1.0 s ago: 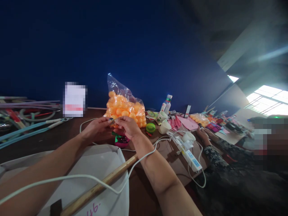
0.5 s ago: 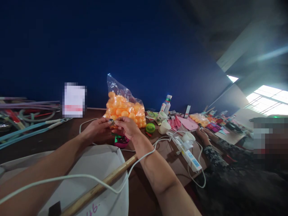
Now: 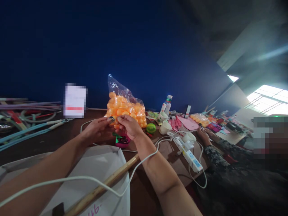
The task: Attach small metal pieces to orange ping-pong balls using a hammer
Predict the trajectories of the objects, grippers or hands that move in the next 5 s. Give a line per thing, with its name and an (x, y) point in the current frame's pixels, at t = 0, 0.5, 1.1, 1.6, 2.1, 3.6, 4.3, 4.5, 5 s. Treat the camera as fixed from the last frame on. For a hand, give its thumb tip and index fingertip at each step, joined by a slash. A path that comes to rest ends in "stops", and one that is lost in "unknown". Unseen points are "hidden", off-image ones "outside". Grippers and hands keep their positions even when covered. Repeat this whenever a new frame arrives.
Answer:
wooden-handled hammer: (100, 190) (101, 191) (98, 182) (118, 121) (119, 119) (118, 121) (118, 121) (118, 120) (108, 168)
small orange ball with metal fitting: (113, 121) (109, 117) (107, 118) (106, 117) (106, 117) (105, 117) (105, 118) (104, 118) (104, 115)
left hand: (111, 120)/(114, 119) (104, 117)/(106, 116) (105, 116)/(107, 116) (103, 117)/(104, 115) (104, 116)/(105, 115) (102, 116)/(103, 115) stops
right hand: (116, 117)/(118, 119) (102, 198)/(103, 179) (104, 186)/(102, 185) (121, 125)/(121, 130) (121, 123)/(121, 125) (122, 124)/(123, 126) (122, 123)/(123, 126) (121, 124)/(122, 126) (112, 172)/(104, 173)

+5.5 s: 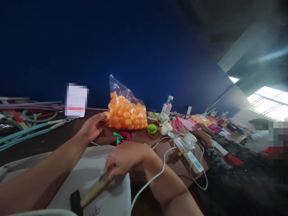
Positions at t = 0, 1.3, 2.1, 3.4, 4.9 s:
wooden-handled hammer: (106, 179) (112, 177) stops
small orange ball with metal fitting: (107, 116) (107, 117) (107, 117) (111, 117) (112, 118)
left hand: (105, 115)/(106, 113) (106, 117)/(106, 115) (106, 117)/(107, 116) (110, 117)/(111, 115) (111, 119)/(113, 118)
right hand: (112, 174)/(111, 173) (127, 138)/(125, 139) (121, 126)/(122, 126) (118, 118)/(118, 117) (116, 118)/(115, 115)

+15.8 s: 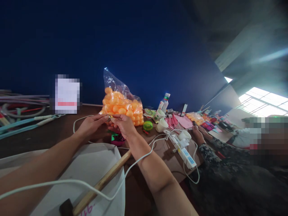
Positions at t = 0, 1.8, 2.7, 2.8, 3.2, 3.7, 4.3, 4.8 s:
wooden-handled hammer: (102, 184) (102, 184) (104, 147) (110, 136) (115, 116) (115, 117) stops
small orange ball with metal fitting: (110, 118) (103, 114) (97, 111) (97, 111) (99, 112) stops
left hand: (110, 117)/(111, 119) (103, 111)/(105, 112) (94, 109)/(95, 109) (94, 109)/(95, 109) (97, 110)/(99, 109) (99, 111)/(100, 111) stops
right hand: (109, 118)/(112, 117) (104, 124)/(108, 115) (97, 154)/(101, 153) (103, 137)/(105, 140) (115, 117)/(116, 121) stops

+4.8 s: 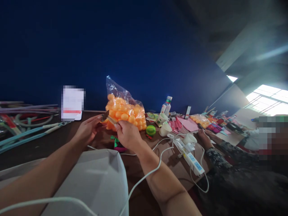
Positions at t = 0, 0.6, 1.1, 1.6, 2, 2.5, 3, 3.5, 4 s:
wooden-handled hammer: (117, 125) (112, 158) (110, 186) (114, 182) stops
right hand: (117, 125)/(118, 128) (105, 167)/(106, 164) (109, 173)/(109, 175) (124, 142)/(123, 142) stops

